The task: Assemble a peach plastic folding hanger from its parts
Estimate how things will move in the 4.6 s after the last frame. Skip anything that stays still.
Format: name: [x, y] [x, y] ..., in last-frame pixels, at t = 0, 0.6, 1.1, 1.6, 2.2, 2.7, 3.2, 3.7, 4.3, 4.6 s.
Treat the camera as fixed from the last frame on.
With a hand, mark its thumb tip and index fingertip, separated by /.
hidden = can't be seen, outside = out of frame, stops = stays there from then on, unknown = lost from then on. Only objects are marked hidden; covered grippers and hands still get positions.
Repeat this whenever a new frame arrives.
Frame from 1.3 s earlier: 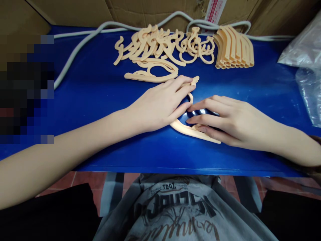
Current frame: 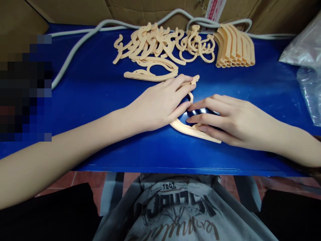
right hand: [199, 130]/[187, 122] [196, 135]/[187, 123] stops

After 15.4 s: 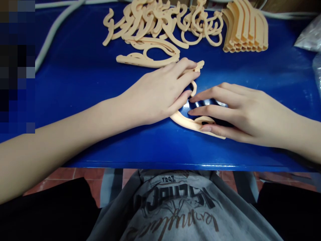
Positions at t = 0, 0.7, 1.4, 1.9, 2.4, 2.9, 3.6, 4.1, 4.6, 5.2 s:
peach plastic folding hanger: [188, 104] [188, 103] [187, 104] [187, 104] [186, 105] [190, 97] [194, 94] [194, 94] [196, 96] [197, 99]
left hand: [192, 93]/[205, 83] [191, 92]/[204, 80] [190, 91]/[201, 79] [188, 91]/[200, 75] [180, 88]/[202, 75] [187, 87]/[199, 79] [190, 89]/[194, 97] [175, 64]/[180, 69] [191, 81]/[188, 82] [182, 78]/[191, 88]
right hand: [201, 130]/[191, 117] [201, 130]/[190, 116] [212, 114]/[206, 113] [214, 107]/[225, 115] [197, 136]/[190, 117] [205, 121]/[196, 114] [213, 112]/[208, 119] [210, 124]/[212, 101] [211, 113]/[210, 107] [217, 109]/[213, 91]

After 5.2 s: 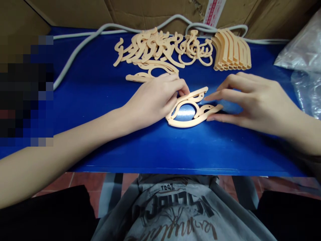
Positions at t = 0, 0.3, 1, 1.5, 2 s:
peach plastic folding hanger: [192, 109] [194, 107] [204, 112] [200, 92] [186, 64]
left hand: [178, 92]/[186, 99] [174, 92]/[186, 96] [198, 138]/[208, 82] [191, 112]/[208, 72] [176, 90]/[186, 34]
right hand: [208, 118]/[205, 102] [214, 107]/[207, 101] [202, 132]/[189, 105] [215, 87]/[221, 98] [225, 72]/[219, 82]

